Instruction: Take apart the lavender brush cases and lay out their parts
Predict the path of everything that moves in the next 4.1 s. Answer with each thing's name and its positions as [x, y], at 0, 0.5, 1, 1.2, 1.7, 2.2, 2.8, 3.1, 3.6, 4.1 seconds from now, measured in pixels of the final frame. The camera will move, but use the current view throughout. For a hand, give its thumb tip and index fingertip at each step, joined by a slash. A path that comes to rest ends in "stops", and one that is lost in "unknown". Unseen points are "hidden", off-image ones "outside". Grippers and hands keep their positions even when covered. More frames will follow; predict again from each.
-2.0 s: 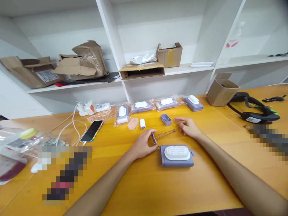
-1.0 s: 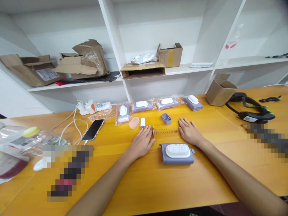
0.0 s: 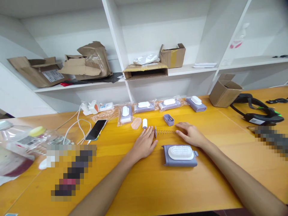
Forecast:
metal coil spring: [167, 132] [166, 135] [166, 135] [166, 135] [166, 135] [166, 135] [166, 136] [169, 132] [169, 127] [167, 126]
small flat lavender plate: [156, 131] [157, 135] [158, 138] [158, 138] [158, 137] [158, 136] [159, 138] [156, 134] [159, 138] hidden
left hand: [157, 141]/[155, 130] [158, 142]/[159, 126] [163, 146]/[160, 129] [161, 145]/[159, 129] [162, 146]/[160, 130] [160, 144]/[160, 128] [162, 147]/[160, 131] [160, 140]/[158, 130] [162, 144]/[161, 137] [158, 139]/[159, 138]
right hand: [177, 131]/[174, 127] [175, 136]/[169, 134] [176, 135]/[169, 134] [177, 132]/[172, 135] [171, 138]/[170, 137] [172, 134]/[178, 142] [171, 137]/[174, 139] [172, 133]/[176, 135] [173, 134]/[169, 131] [172, 134]/[168, 132]

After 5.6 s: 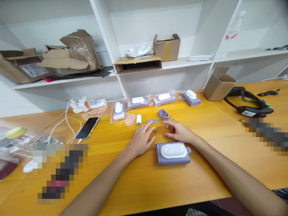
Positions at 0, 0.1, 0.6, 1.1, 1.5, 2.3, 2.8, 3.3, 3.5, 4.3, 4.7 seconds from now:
metal coil spring: [160, 128] [160, 125] [166, 132] [163, 123] [162, 122] [157, 124] [156, 121] [153, 121] stops
small flat lavender plate: [153, 121] [153, 121] [153, 127] [151, 129] [147, 120] stops
lavender case shell: [173, 156] [173, 156] [173, 156] [173, 156] [173, 156] [173, 156] [173, 156] [173, 156] [173, 156] [173, 156] [174, 163]
white oval brush head: [174, 149] [174, 149] [174, 149] [174, 149] [174, 149] [174, 149] [174, 149] [174, 149] [174, 149] [174, 149] [175, 155]
left hand: [154, 137]/[157, 129] [154, 137]/[156, 127] [153, 134]/[154, 127] [153, 135]/[154, 128] [156, 138]/[157, 130] [156, 137]/[155, 127] [155, 136]/[155, 127] [157, 141]/[156, 130] [158, 141]/[155, 130] [156, 137]/[162, 135] [168, 173]/[174, 146]
right hand: [165, 134]/[161, 124] [165, 134]/[162, 128] [174, 126]/[172, 124] [166, 134]/[161, 122] [165, 129]/[161, 119] [166, 136]/[162, 125] [163, 129]/[166, 132] [165, 135]/[165, 124] [165, 135]/[166, 123] [165, 135]/[167, 123] [166, 131]/[166, 121]

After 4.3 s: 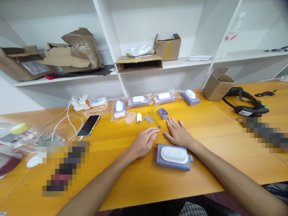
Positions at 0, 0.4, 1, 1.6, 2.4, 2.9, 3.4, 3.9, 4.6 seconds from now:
lavender case shell: [173, 160] [173, 157] [159, 134] stops
white oval brush head: [174, 154] [174, 151] [160, 128] [162, 132] [162, 130] [162, 130] [163, 131] [163, 130] [162, 132]
left hand: [156, 135]/[162, 132] [167, 168]/[173, 143] [157, 139]/[155, 127] [157, 137]/[156, 130] [155, 135]/[155, 124] [156, 134]/[154, 125] [156, 134]/[155, 126] [158, 136]/[156, 126] [161, 145]/[156, 128]
right hand: [164, 133]/[166, 121] [165, 129]/[166, 120] [162, 135]/[159, 126] [163, 146]/[159, 125] [161, 142]/[159, 124] [160, 143]/[159, 126] [162, 137]/[159, 127] [163, 135]/[162, 127] [163, 136]/[165, 135]

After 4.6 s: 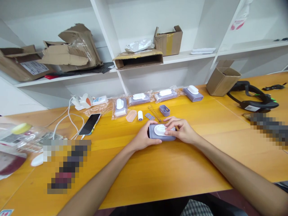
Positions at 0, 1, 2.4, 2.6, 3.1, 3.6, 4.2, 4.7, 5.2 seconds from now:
lavender case shell: [162, 133] [160, 131] [167, 134] [167, 134] [174, 135] [188, 111] [178, 109] stops
white oval brush head: [164, 130] [165, 127] [170, 110] stops
left hand: [163, 143]/[158, 125] [162, 138]/[157, 123] [165, 145]/[168, 129] [166, 143]/[165, 133] [165, 144]/[166, 139] [164, 143]/[165, 143] [159, 138]/[159, 128] [155, 135]/[153, 124] [156, 135]/[154, 124]
right hand: [165, 134]/[167, 132] [168, 130]/[169, 130] [176, 119]/[170, 111] [176, 116]/[172, 106] [170, 140]/[168, 135] [188, 112]/[191, 110] [184, 109]/[182, 106] [160, 136]/[161, 124] [160, 136]/[161, 124]

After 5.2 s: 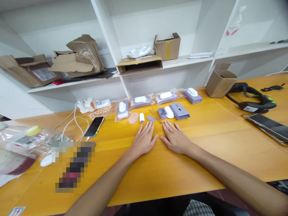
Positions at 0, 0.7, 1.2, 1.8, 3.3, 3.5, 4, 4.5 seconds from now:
lavender case with white brush: [193, 96] [193, 96] [193, 96] [192, 95] [162, 136] [162, 135] [163, 132] [163, 132]
translucent pink end cap: hidden hidden hidden hidden [148, 142] [147, 139] [148, 136] [148, 135]
left hand: [157, 136]/[155, 125] [157, 135]/[158, 129] [126, 117]/[123, 110] [126, 118]/[123, 112] [149, 126]/[154, 132] [154, 134]/[155, 130] [156, 144]/[155, 128] [157, 145]/[155, 129]
right hand: [161, 137]/[161, 125] [161, 137]/[162, 125] [161, 137]/[160, 127] [191, 100]/[202, 91] [172, 145]/[163, 128] [172, 143]/[163, 126] stops

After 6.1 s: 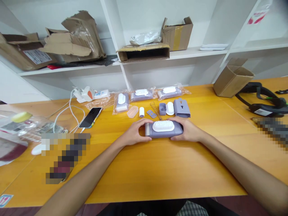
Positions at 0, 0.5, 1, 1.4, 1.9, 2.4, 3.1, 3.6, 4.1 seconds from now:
translucent pink end cap: [147, 130] [147, 131] [147, 130] [147, 131] [148, 130] [148, 129] [147, 132] [130, 120] [125, 123]
left hand: [152, 140]/[154, 124] [152, 140]/[154, 127] [153, 139]/[156, 126] [153, 139]/[156, 125] [153, 139]/[155, 124] [155, 140]/[154, 121] [154, 142]/[153, 120] [132, 127]/[128, 123] [127, 130]/[127, 128]
right hand: [171, 138]/[165, 120] [171, 139]/[165, 121] [171, 139]/[164, 121] [171, 135]/[164, 122] [173, 134]/[173, 141] [172, 133]/[171, 138] [171, 134]/[171, 139] [172, 133]/[171, 136] [172, 133]/[171, 136]

